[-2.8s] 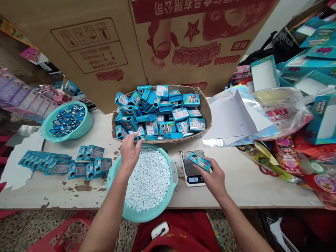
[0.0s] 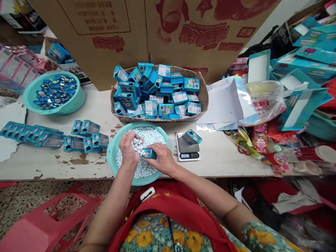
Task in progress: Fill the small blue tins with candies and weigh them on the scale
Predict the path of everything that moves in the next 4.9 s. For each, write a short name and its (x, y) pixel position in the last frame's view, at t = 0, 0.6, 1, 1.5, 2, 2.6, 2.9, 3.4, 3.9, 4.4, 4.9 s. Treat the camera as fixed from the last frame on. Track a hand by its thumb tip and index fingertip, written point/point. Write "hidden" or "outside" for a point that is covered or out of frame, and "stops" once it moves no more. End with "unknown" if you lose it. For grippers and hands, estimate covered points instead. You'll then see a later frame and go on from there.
small blue candy tin: (149, 153) (148, 150) (149, 149) (148, 149) (161, 147) (148, 151) (145, 151) (149, 149) (148, 149) (148, 149) (167, 158)
left hand: (134, 132)/(134, 137) (132, 131)/(134, 135) (134, 131)/(136, 134) (142, 133)/(143, 135) (152, 140)/(151, 138) (128, 134)/(131, 139) (124, 131)/(128, 135) (130, 132)/(132, 137) (133, 130)/(134, 135) (137, 131)/(137, 136) (142, 139)/(139, 142)
right hand: (145, 156)/(147, 147) (146, 154)/(148, 144) (145, 154)/(148, 145) (146, 154)/(148, 145) (160, 153)/(164, 143) (146, 155)/(148, 147) (143, 155)/(145, 146) (144, 155)/(147, 146) (146, 154)/(148, 145) (145, 153)/(146, 145) (168, 164)/(171, 153)

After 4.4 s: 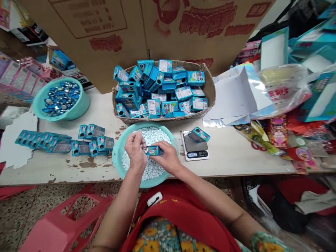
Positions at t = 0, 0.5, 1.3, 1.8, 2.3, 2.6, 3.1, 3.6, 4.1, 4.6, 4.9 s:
small blue candy tin: (199, 135) (199, 135) (201, 132) (88, 117) (102, 126) stops
small blue candy tin: (152, 150) (173, 160) (224, 159) (202, 138) (200, 137) (200, 137) (200, 137) (161, 146) (154, 147) stops
left hand: (139, 133)/(139, 138) (146, 140)/(143, 143) (201, 134)/(202, 130) (96, 118)/(79, 116) unknown
right hand: (150, 156)/(150, 147) (174, 166)/(177, 155) (226, 162)/(228, 156) (204, 142)/(210, 135) (226, 143)/(224, 141) (221, 140)/(216, 137) (198, 139)/(202, 133) (158, 150)/(158, 142) (149, 151)/(150, 143) (149, 153)/(150, 144) (151, 151)/(153, 142)

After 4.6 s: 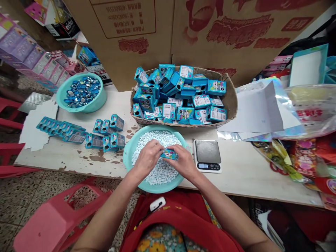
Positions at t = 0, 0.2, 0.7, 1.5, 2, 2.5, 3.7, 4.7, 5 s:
small blue candy tin: (169, 154) (169, 152) (114, 154) (94, 141) stops
small blue candy tin: (169, 111) (169, 111) (169, 111) (169, 109) (184, 145) (169, 158) (171, 155) (175, 153) (170, 156)
left hand: (163, 151)/(166, 151) (155, 149)/(159, 147) (115, 158)/(105, 153) (153, 157)/(146, 149) (159, 144)/(158, 148) (152, 141)/(153, 144) (160, 137)/(162, 143) (163, 145)/(160, 148) (156, 139)/(154, 142)
right hand: (165, 158)/(166, 149) (167, 157)/(170, 148) (172, 133)/(175, 122) (169, 113)/(169, 105) (182, 147)/(186, 138) (165, 164)/(167, 155) (167, 160)/(169, 151) (178, 157)/(181, 147) (172, 160)/(173, 151)

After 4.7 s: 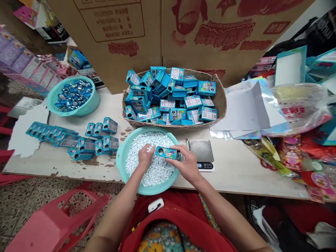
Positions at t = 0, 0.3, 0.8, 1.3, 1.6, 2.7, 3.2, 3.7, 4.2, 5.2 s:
small blue candy tin: (166, 153) (162, 156) (161, 158) (161, 157) (160, 156) (208, 148) stops
small blue candy tin: (161, 122) (161, 122) (161, 122) (161, 122) (161, 122) (162, 117) (174, 121) (168, 174) (168, 156) (155, 161)
left hand: (155, 146)/(153, 150) (145, 141)/(144, 144) (144, 137)/(143, 141) (146, 137)/(144, 143) (148, 138)/(142, 137) (154, 116)/(157, 116) (166, 119)/(170, 116) (158, 148)/(151, 145) (148, 142)/(147, 144) (138, 139)/(143, 148)
right hand: (168, 158)/(171, 148) (162, 161)/(163, 152) (158, 162)/(160, 153) (159, 161)/(161, 152) (159, 160)/(161, 151) (212, 152)/(217, 147) (184, 145)/(196, 127) (165, 179)/(168, 171) (166, 161)/(168, 153) (152, 165)/(154, 156)

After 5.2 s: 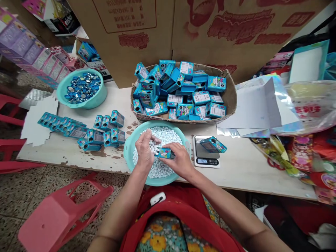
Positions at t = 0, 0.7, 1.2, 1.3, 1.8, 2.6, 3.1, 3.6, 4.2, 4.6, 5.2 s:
small blue candy tin: (164, 153) (169, 150) (172, 150) (180, 152) (181, 148) (172, 154) (171, 153) (164, 151) (195, 172) (224, 172) (250, 170)
left hand: (150, 130)/(154, 139) (155, 130)/(159, 137) (152, 127)/(158, 132) (154, 127)/(157, 130) (164, 146)/(163, 147) (155, 132)/(156, 137) (158, 131)/(159, 138) (153, 130)/(156, 138) (159, 142)/(158, 143) (186, 139)/(181, 142) (220, 138)/(226, 138)
right hand: (161, 157)/(163, 148) (164, 156)/(167, 146) (171, 155)/(174, 147) (178, 156)/(182, 147) (180, 152)/(184, 144) (167, 157)/(170, 149) (169, 156)/(170, 148) (165, 155)/(165, 147) (192, 179)/(196, 167) (223, 176)/(225, 169) (249, 172)/(252, 168)

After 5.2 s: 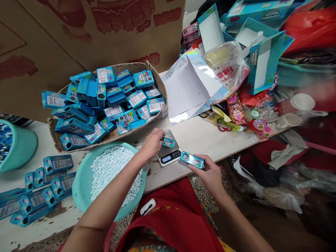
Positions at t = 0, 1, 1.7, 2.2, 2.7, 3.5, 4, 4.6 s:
small blue candy tin: (168, 142) (168, 142) (168, 142) (168, 142) (168, 142) (43, 223) (48, 216) (48, 216)
small blue candy tin: (192, 161) (194, 169) (196, 165) (207, 147) (196, 140) (166, 146) stops
left hand: (160, 142)/(165, 138) (117, 177)/(116, 171) (153, 150)/(157, 148) (156, 140)/(158, 138) (149, 151)/(148, 140) (34, 230)/(15, 238) (48, 216)/(33, 218) (126, 172)/(126, 170)
right hand: (190, 165)/(193, 157) (192, 177)/(198, 166) (197, 172)/(202, 160) (208, 152)/(209, 143) (196, 143)/(198, 135) (162, 152)/(167, 142) (183, 150)/(187, 143) (170, 151)/(173, 141)

